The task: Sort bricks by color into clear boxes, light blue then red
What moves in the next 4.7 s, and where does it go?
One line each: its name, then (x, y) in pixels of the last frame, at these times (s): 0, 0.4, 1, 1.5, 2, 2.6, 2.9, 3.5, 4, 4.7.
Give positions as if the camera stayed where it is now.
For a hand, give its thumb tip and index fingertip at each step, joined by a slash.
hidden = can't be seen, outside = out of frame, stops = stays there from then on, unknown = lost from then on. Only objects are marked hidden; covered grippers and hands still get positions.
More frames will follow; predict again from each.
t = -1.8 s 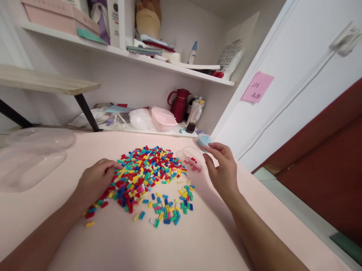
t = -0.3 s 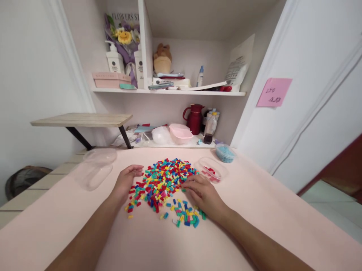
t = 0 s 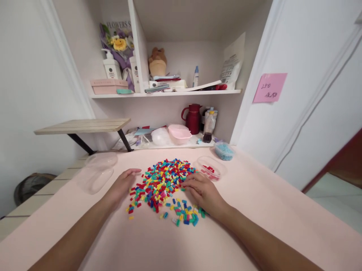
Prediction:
pile of small multicolored bricks: (164, 183) (168, 181) (172, 182) (170, 181) (174, 183) stops
left hand: (139, 175)/(141, 173) (141, 180)/(144, 178) (159, 168)/(164, 168) (138, 167)/(145, 170) (141, 169)/(146, 172) (145, 169)/(149, 174) (145, 169)/(149, 175) (145, 170)/(149, 174) stops
right hand: (189, 187)/(182, 188) (189, 185)/(182, 187) (186, 191)/(179, 187) (173, 218)/(162, 206) (192, 185)/(187, 186) (195, 191)/(191, 193) (188, 197)/(178, 193) (201, 191)/(196, 192) (193, 196)/(187, 194) (197, 191)/(192, 189)

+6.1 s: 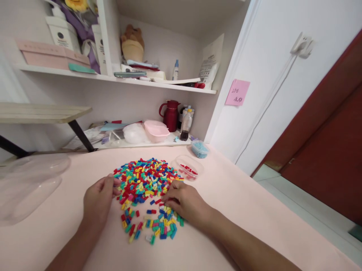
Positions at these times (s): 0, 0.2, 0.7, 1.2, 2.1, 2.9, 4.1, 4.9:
left hand: (115, 176)/(118, 182) (116, 176)/(119, 183) (118, 178)/(122, 183) (119, 179)/(122, 184) (120, 178)/(122, 184) stops
right hand: (168, 203)/(163, 204) (166, 205)/(159, 205) (168, 204)/(160, 205) (167, 201)/(162, 205) (197, 163)/(194, 159) (160, 208)/(154, 205) (151, 219)/(150, 217) (164, 193)/(167, 192)

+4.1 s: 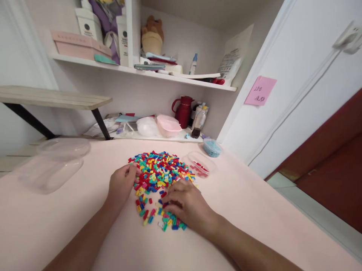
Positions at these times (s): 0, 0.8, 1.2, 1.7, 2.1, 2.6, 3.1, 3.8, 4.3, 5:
right hand: (164, 207)/(162, 205) (180, 183)/(181, 183) (208, 158)/(208, 159) (195, 175)/(187, 170) (154, 256)/(141, 224) (172, 200)/(162, 197) (176, 193)/(167, 191) (195, 172)/(191, 172) (195, 171)/(189, 170) (167, 199)/(161, 201)

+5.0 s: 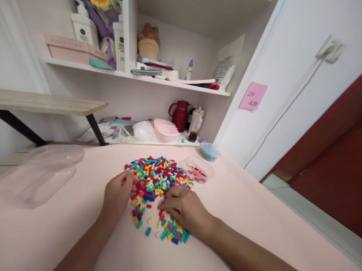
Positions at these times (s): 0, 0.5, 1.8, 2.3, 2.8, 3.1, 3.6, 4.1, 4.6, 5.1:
right hand: (165, 208)/(159, 210) (181, 189)/(176, 193) (180, 199)/(172, 192) (182, 195)/(173, 193) (183, 201)/(179, 201) (185, 197)/(174, 193) (183, 201)/(176, 200) (206, 166)/(204, 166) (185, 191)/(177, 185) (160, 240)/(146, 216)

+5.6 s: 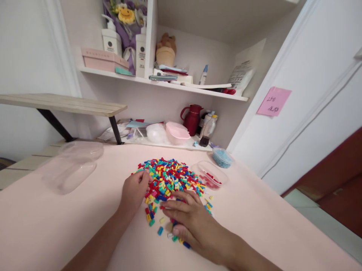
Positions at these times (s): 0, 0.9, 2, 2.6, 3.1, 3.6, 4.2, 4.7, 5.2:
right hand: (172, 231)/(160, 214) (209, 185)/(200, 184) (204, 200)/(197, 194) (200, 200)/(193, 196) (222, 171)/(218, 167) (203, 187)/(195, 186) (192, 201)/(187, 201) (190, 202)/(187, 202) (219, 171)/(217, 173)

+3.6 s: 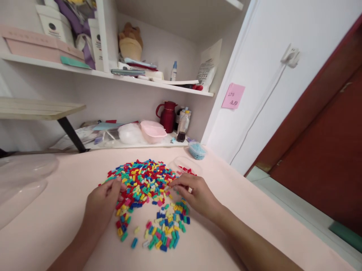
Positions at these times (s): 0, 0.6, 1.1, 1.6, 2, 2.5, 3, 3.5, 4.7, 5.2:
right hand: (176, 186)/(169, 186) (168, 202)/(163, 203) (165, 203)/(162, 205) (190, 167)/(189, 169) (192, 167)/(188, 167) (188, 188)/(183, 193) (188, 190)/(181, 191) (183, 194)/(175, 194) (179, 192)/(174, 191) (193, 167)/(192, 162)

